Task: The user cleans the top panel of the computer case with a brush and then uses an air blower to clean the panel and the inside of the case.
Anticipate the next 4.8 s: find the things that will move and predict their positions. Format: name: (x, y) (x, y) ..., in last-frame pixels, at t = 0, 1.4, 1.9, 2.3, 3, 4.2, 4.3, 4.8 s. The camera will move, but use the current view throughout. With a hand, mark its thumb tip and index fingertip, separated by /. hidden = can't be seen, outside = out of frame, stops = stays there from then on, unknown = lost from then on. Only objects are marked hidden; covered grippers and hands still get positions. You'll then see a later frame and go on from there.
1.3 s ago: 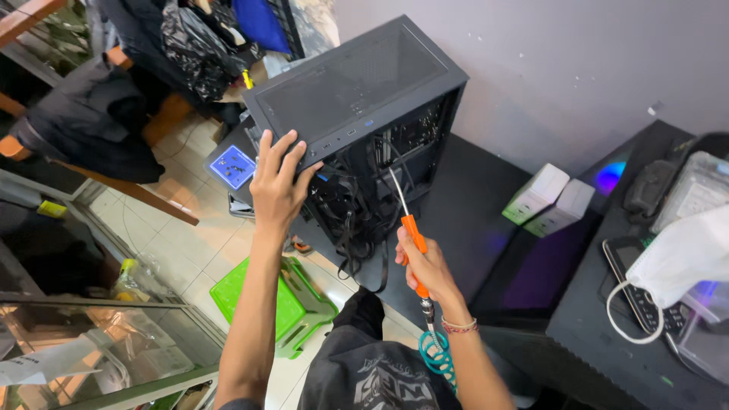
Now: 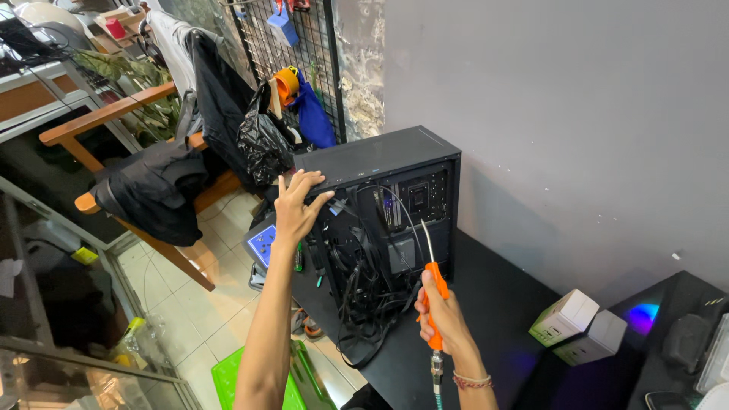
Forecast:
black computer case: (382, 216) (380, 226) (384, 227) (386, 241) (390, 237) (381, 256) stops
orange air blow gun with coiled hose: (435, 290) (395, 291) (405, 305) (416, 330) (443, 370) outside outside (432, 396)
left hand: (331, 193)/(324, 182) (334, 197)/(322, 187) (338, 217)/(319, 210) (339, 245)/(310, 234) (329, 284)/(302, 250) (379, 338)/(393, 329) (383, 328)/(393, 303) (386, 300)/(409, 277)
right hand: (426, 269)/(421, 302) (384, 276)/(382, 305) (394, 289)/(393, 320) (406, 313)/(398, 339) (432, 349)/(425, 377) (428, 388)/outside (423, 393)/outside (419, 376)/(415, 400)

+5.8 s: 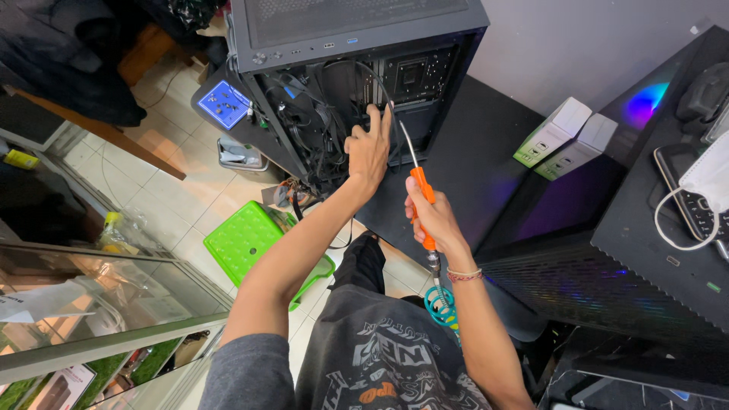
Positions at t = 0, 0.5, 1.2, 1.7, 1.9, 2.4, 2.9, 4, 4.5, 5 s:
black computer case: (358, 68) (358, 68) (358, 68) (358, 68) (358, 68) (358, 68) (358, 68) (358, 68) (358, 68) (349, 52)
orange air blow gun with coiled hose: (423, 195) (429, 195) (435, 171) (444, 181) (451, 182) (436, 197) (450, 260) (478, 229) (459, 214) (470, 212)
left hand: (375, 138)/(391, 103) (388, 140)/(397, 103) (395, 115)/(416, 64) (405, 130)/(419, 106) (417, 144)/(405, 153) (401, 168)/(417, 167) (400, 224)/(397, 210) (437, 188)/(440, 177) (448, 135)/(437, 113) (459, 126)/(438, 114)
right hand: (409, 176)/(406, 206) (416, 177)/(413, 205) (423, 151)/(414, 187) (435, 161)/(424, 191) (443, 162)/(429, 192) (419, 184)/(418, 208) (431, 248)/(434, 283) (468, 209)/(461, 238) (445, 196)/(440, 228) (457, 194)/(446, 226)

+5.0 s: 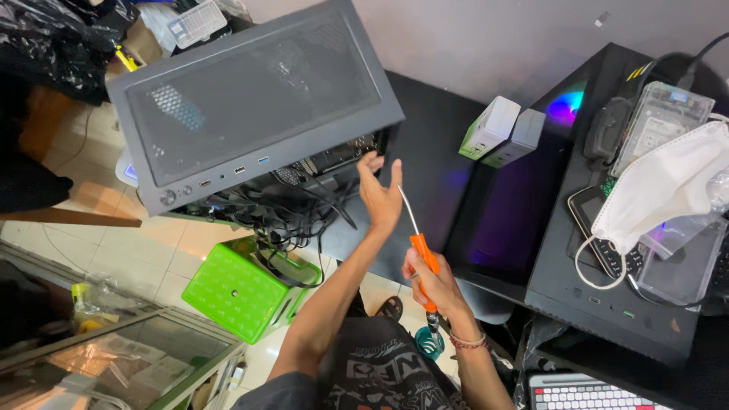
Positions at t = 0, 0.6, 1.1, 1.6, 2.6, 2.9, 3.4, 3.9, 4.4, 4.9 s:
black computer case: (264, 125) (304, 173) (301, 163) (291, 139) (289, 144) (284, 136) (281, 133) (287, 135) (283, 145) (280, 128)
orange air blow gun with coiled hose: (424, 259) (443, 321) (449, 307) (410, 278) (387, 311) (389, 311) (408, 295) (403, 312) (407, 294) (418, 291)
left hand: (396, 162)/(374, 153) (397, 251)/(374, 245) (392, 248)/(316, 226) (318, 230)/(277, 212) (302, 239)/(294, 234) (303, 243)/(299, 237) (313, 235)/(314, 231) (305, 232)/(307, 224) (361, 224)/(357, 213) (378, 184)/(375, 173)
right hand: (408, 245)/(404, 274) (426, 325)/(423, 335) (432, 304)/(425, 315) (395, 270)/(393, 295) (380, 304)/(368, 312) (384, 298)/(377, 328) (407, 285)/(388, 305) (385, 297)/(394, 329) (392, 282)/(396, 312) (407, 278)/(405, 300)

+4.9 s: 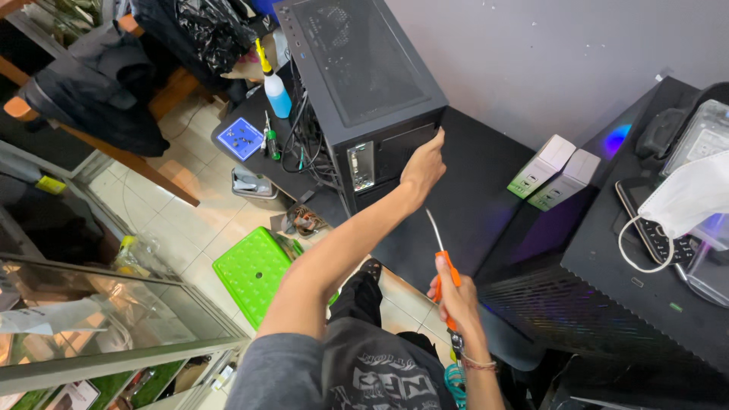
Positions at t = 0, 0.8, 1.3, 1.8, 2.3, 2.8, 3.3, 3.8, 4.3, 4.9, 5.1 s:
black computer case: (364, 100) (379, 134) (381, 132) (382, 131) (379, 127) stops
orange air blow gun with coiled hose: (447, 278) (441, 272) (438, 261) (425, 261) (423, 247) (402, 242) (384, 256) (403, 271) (438, 255) (404, 257) (432, 239)
left hand: (431, 170)/(431, 162) (370, 232)/(373, 229) (374, 252)/(385, 236) (367, 227)/(326, 199) (320, 189)/(294, 154) (317, 178)/(291, 142) (319, 193)/(305, 171) stops
right hand: (439, 259)/(430, 288) (438, 257)/(420, 288) (436, 242)/(417, 272) (420, 245)/(409, 275) (414, 231)/(410, 269) (394, 232)/(396, 259) (371, 235)/(378, 275) (389, 249)/(393, 284) (437, 232)/(420, 265) (404, 237)/(389, 269) (445, 223)/(413, 241)

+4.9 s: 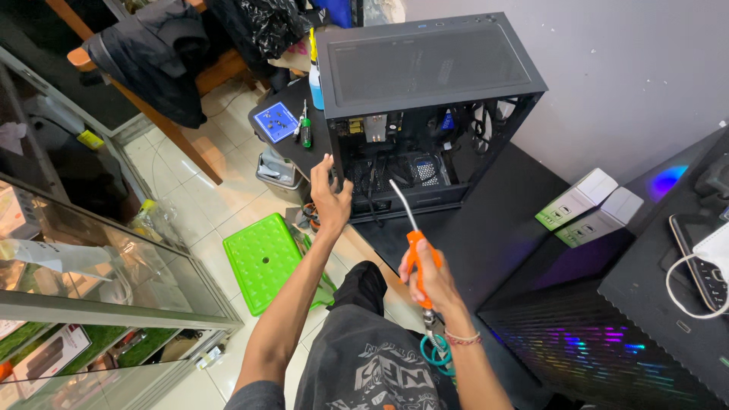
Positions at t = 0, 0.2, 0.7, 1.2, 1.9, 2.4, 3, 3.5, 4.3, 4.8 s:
black computer case: (424, 114) (424, 114) (424, 116) (427, 119) (354, 157) stops
orange air blow gun with coiled hose: (420, 259) (453, 246) (448, 247) (437, 255) (431, 254) (442, 241) (457, 290) (470, 382) (497, 380) (486, 379)
left hand: (345, 182)/(333, 158) (345, 183)/(334, 159) (345, 183)/(334, 159) (346, 183)/(334, 159) (349, 181)/(338, 182) (434, 251)/(439, 246) (442, 284)/(445, 290) (451, 381)/(446, 387) (457, 397)/(450, 379) (463, 404)/(464, 404)
right hand: (424, 237)/(402, 269) (470, 230)/(432, 244) (454, 227)/(426, 250) (438, 232)/(415, 262) (440, 232)/(411, 248) (461, 216)/(427, 244) (428, 329)/(422, 335) (463, 409)/outside (501, 389)/(471, 394) (479, 386)/(485, 389)

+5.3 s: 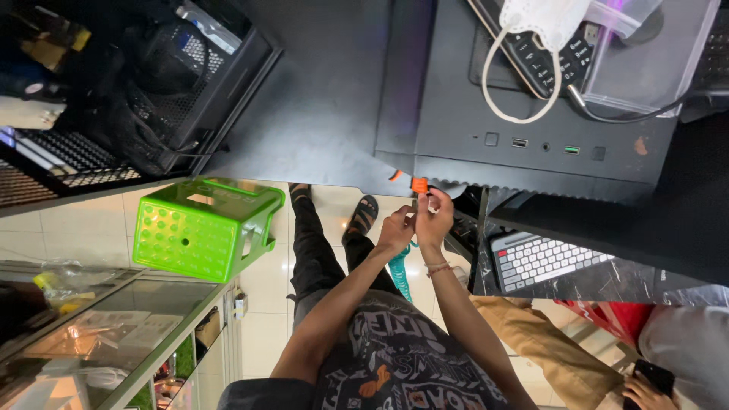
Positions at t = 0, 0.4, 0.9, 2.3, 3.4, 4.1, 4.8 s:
black computer case: (114, 91) (114, 91) (114, 91) outside (283, 51) (311, 8) outside
orange air blow gun with coiled hose: (418, 186) (414, 170) stops
left hand: (417, 215)/(418, 212) (396, 197)/(404, 191) (333, 206)/(339, 195) (58, 170)/outside (6, 151)/outside (70, 122)/(35, 100) (95, 121)/(42, 113)
right hand: (422, 193)/(431, 190) (402, 195)/(406, 196) (335, 190)/(336, 189) outside (299, 131)/(295, 141) (305, 103)/(324, 98) (302, 84)/(301, 79)

